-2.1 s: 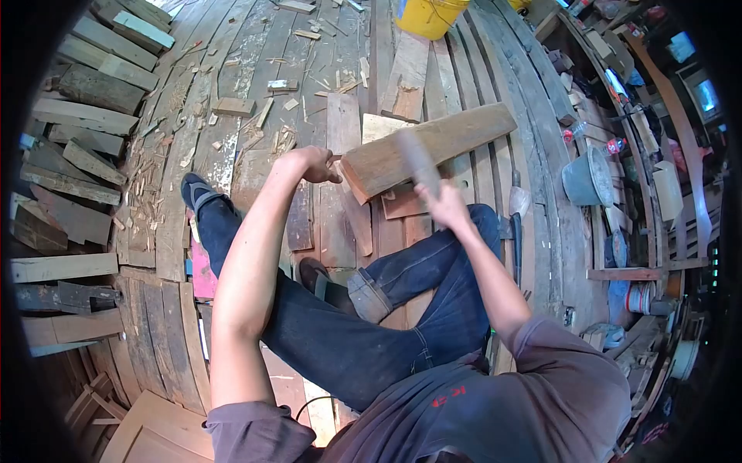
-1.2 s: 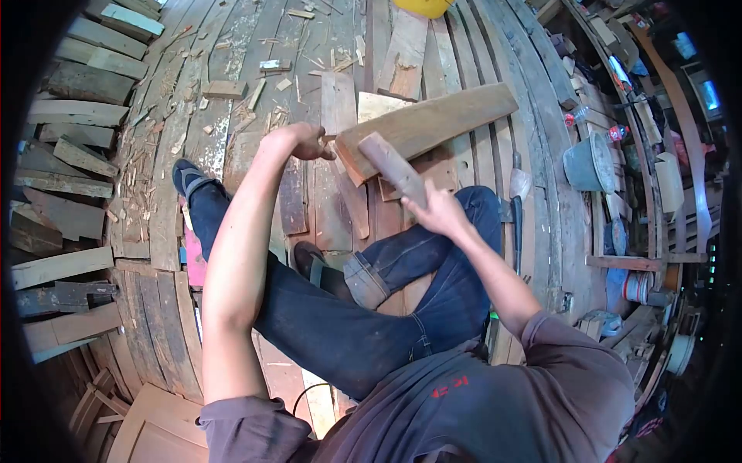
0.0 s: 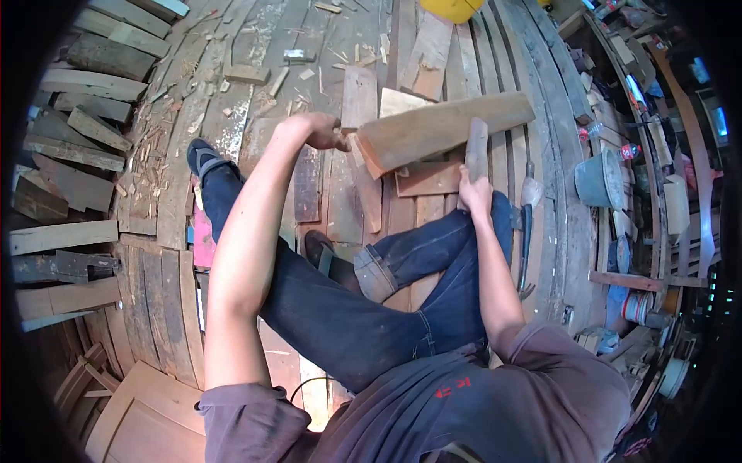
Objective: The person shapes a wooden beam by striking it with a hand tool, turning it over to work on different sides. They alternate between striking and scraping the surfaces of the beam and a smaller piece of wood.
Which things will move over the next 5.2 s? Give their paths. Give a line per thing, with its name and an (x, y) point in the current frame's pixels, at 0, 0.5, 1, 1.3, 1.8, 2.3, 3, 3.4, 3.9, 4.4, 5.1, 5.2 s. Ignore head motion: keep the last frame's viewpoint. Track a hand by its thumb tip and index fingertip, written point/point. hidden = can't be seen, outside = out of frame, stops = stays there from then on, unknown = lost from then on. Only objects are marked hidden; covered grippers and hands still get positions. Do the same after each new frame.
wooden striking stick: (475, 153) (459, 155) stops
short dark board: (307, 188) (307, 188) (310, 178) (309, 174) (313, 121) (349, 94) stops
narrow worn wood piece: (368, 196) (368, 196) (368, 196) (368, 196) (368, 196) (368, 196) (360, 194) (348, 187) (306, 160) (298, 149) stops
left hand: (347, 153)/(336, 122) (328, 167)/(314, 141) (322, 201)/(290, 186) (322, 200)/(288, 185) (337, 136)/(308, 138) (334, 161)/(331, 165) (361, 204)/(341, 203) (368, 199)/(324, 189) (335, 191)/(297, 185) (297, 113)/(273, 116) (298, 71)/(296, 64) (300, 67)/(298, 65)
right hand: (460, 166)/(469, 183) (451, 174)/(463, 178) (451, 175)/(463, 177) (450, 174)/(462, 176) (451, 175)/(462, 180) (451, 176)/(461, 182) (451, 175)/(465, 179) (451, 175)/(464, 180) (450, 176)/(465, 180) (450, 176)/(464, 180) (446, 174)/(455, 172) (447, 175)/(455, 171)

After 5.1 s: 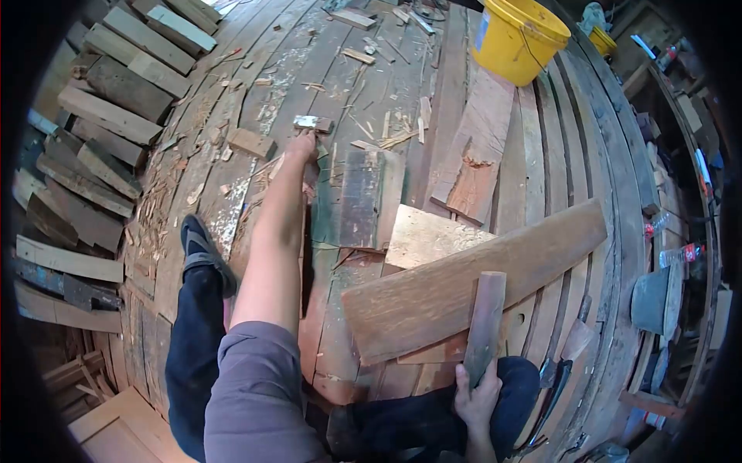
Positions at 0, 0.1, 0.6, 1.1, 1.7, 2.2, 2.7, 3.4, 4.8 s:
wooden striking stick: (485, 326) (486, 325) (484, 324) (481, 323) (480, 327) (487, 324) (490, 327) (495, 337) outside
thin wood sliver: hidden hidden hidden hidden hidden hidden (372, 135) outside (415, 443)
left hand: (310, 145)/(310, 134) (312, 140)/(311, 135) (336, 113)/(329, 105) (361, 109)/(351, 101) (372, 119)/(367, 111) (368, 119)/(368, 113) (372, 109)/(372, 102) outside outside/(436, 418)
right hand: (460, 366)/(477, 354) (460, 367)/(477, 354) (457, 369)/(476, 358) (457, 377)/(481, 351) (464, 378)/(480, 362) (468, 375)/(482, 362) (459, 379)/(482, 364) (455, 343)/(499, 316) (397, 462)/(407, 450)

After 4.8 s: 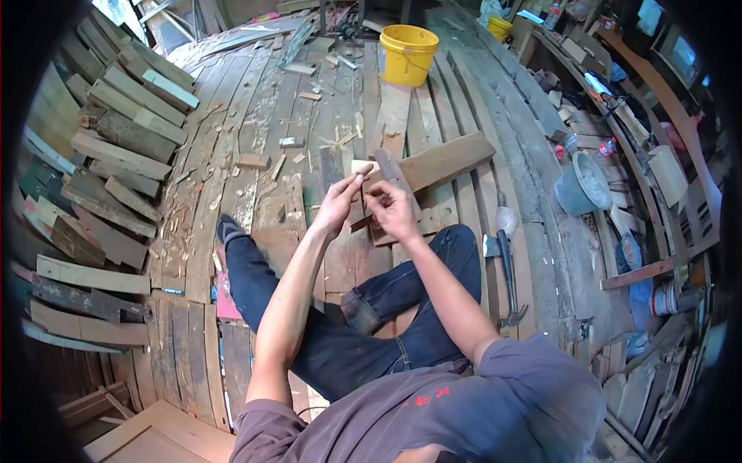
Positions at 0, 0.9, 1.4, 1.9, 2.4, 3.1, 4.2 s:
wooden striking stick: (393, 177) (393, 177) (393, 177) (390, 181) (407, 186) (385, 207) (374, 191)
large wooden beam: (425, 171) (425, 171) (425, 171) (412, 175) (407, 176) (409, 177) (397, 182)
thin wood sliver: (364, 172) (349, 178) (352, 184) hidden hidden hidden (317, 210)
left hand: (361, 177)/(369, 168) (348, 180)/(351, 181) (355, 189)/(355, 183) (358, 228)/(328, 187) (356, 228)/(327, 187) (355, 226)/(327, 187) (351, 242)/(332, 198)
right hand: (366, 198)/(368, 194) (426, 1)/(433, 5) (438, 101)/(441, 103) (397, 213)/(411, 181) (416, 210)/(421, 185) (403, 232)/(414, 201) (409, 217)/(408, 196)

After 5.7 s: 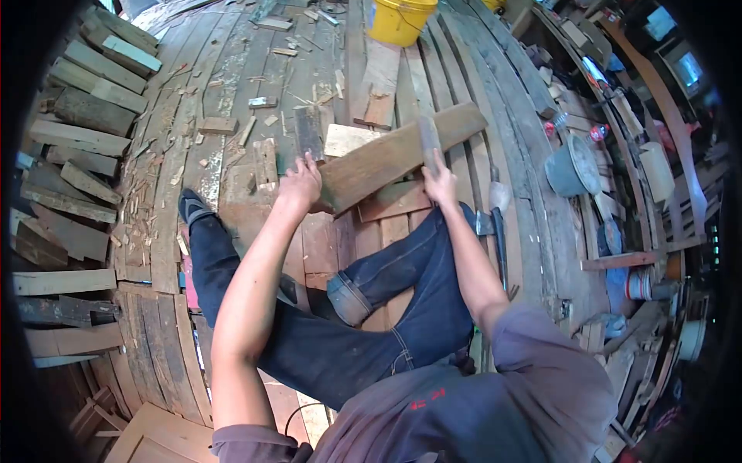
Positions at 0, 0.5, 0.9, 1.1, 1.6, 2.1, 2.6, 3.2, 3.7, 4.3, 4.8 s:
wooden striking stick: (430, 147) (377, 179) (381, 174) (403, 156) (395, 167) (381, 178) (396, 172) (407, 165) (402, 168) (373, 180) (433, 148)
large wooden beam: (400, 154) (406, 151) (399, 151) (395, 151) (392, 155) (384, 159) (391, 159) (414, 150) (401, 144) (395, 144) (392, 145)
left hand: (310, 181)/(306, 157) (325, 177)/(323, 154) (338, 209)/(325, 157) (335, 186)/(327, 160) (343, 227)/(323, 163) (319, 211)/(307, 191) (324, 219)/(304, 184) (337, 212)/(320, 153) (313, 197)/(308, 139) (308, 192)/(308, 137) (308, 194)/(306, 140)
right hand: (419, 171)/(428, 153) (397, 197)/(397, 170) (402, 200)/(398, 173) (404, 184)/(408, 157) (408, 191)/(406, 166) (385, 210)/(391, 180) (401, 199)/(405, 172) (403, 197)/(429, 174) (399, 199)/(416, 189) (385, 210)/(400, 191) (424, 162)/(439, 166)

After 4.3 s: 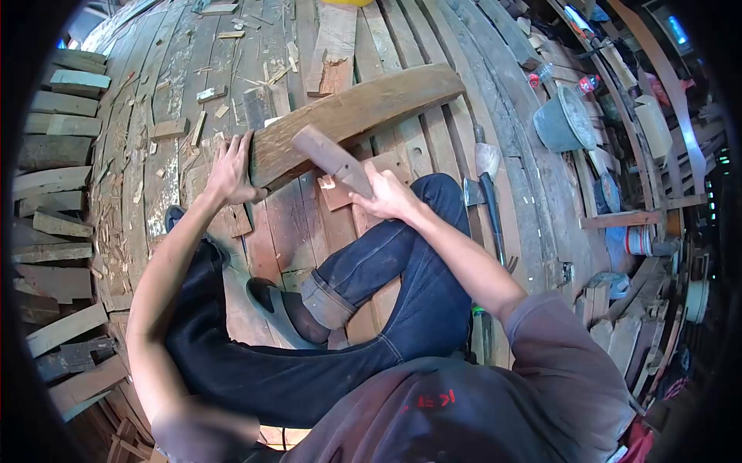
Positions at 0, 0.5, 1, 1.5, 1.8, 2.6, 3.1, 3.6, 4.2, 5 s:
wooden striking stick: (333, 162) (403, 113) (341, 141) (393, 114) (369, 121) (408, 111) (429, 101) (453, 100) (394, 100) (425, 101)
right hand: (352, 196)/(368, 171) (394, 132)/(413, 133) (356, 168)/(377, 152) (386, 131)/(403, 140) (371, 146)/(396, 141) (397, 128)/(418, 134) (417, 119)/(437, 126) (442, 110)/(457, 117) (398, 121)/(418, 120) (419, 114)/(439, 121)

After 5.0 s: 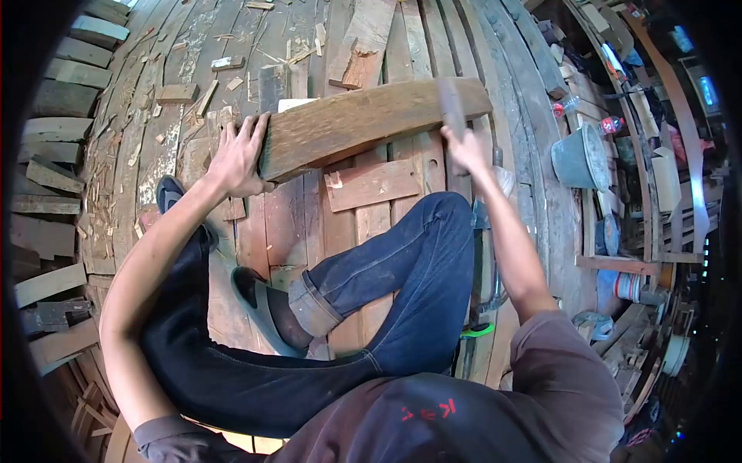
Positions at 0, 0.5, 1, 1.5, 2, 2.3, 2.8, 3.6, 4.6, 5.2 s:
wooden striking stick: (452, 113) (449, 123) (488, 114) (452, 117) (436, 117) (435, 120) (457, 117) (476, 124) stops
large wooden beam: (371, 119) (372, 122) (370, 122) (366, 121) (347, 124) (346, 124) (358, 126) (364, 146) stops
left hand: (265, 184)/(263, 111) (264, 181)/(266, 109) (265, 182)/(264, 109) (265, 181)/(264, 110) (229, 138)/(225, 141) (250, 150)/(246, 148) (254, 171)/(237, 128) (271, 196)/(255, 141) (273, 177)/(268, 156) (270, 171)/(267, 156)
right hand: (445, 127)/(462, 136) (456, 143)/(469, 141) (477, 119)/(484, 138) (452, 138)/(463, 137) (423, 133)/(436, 141) (420, 136)/(435, 144) (437, 132)/(447, 142) (456, 129)/(461, 142) stops

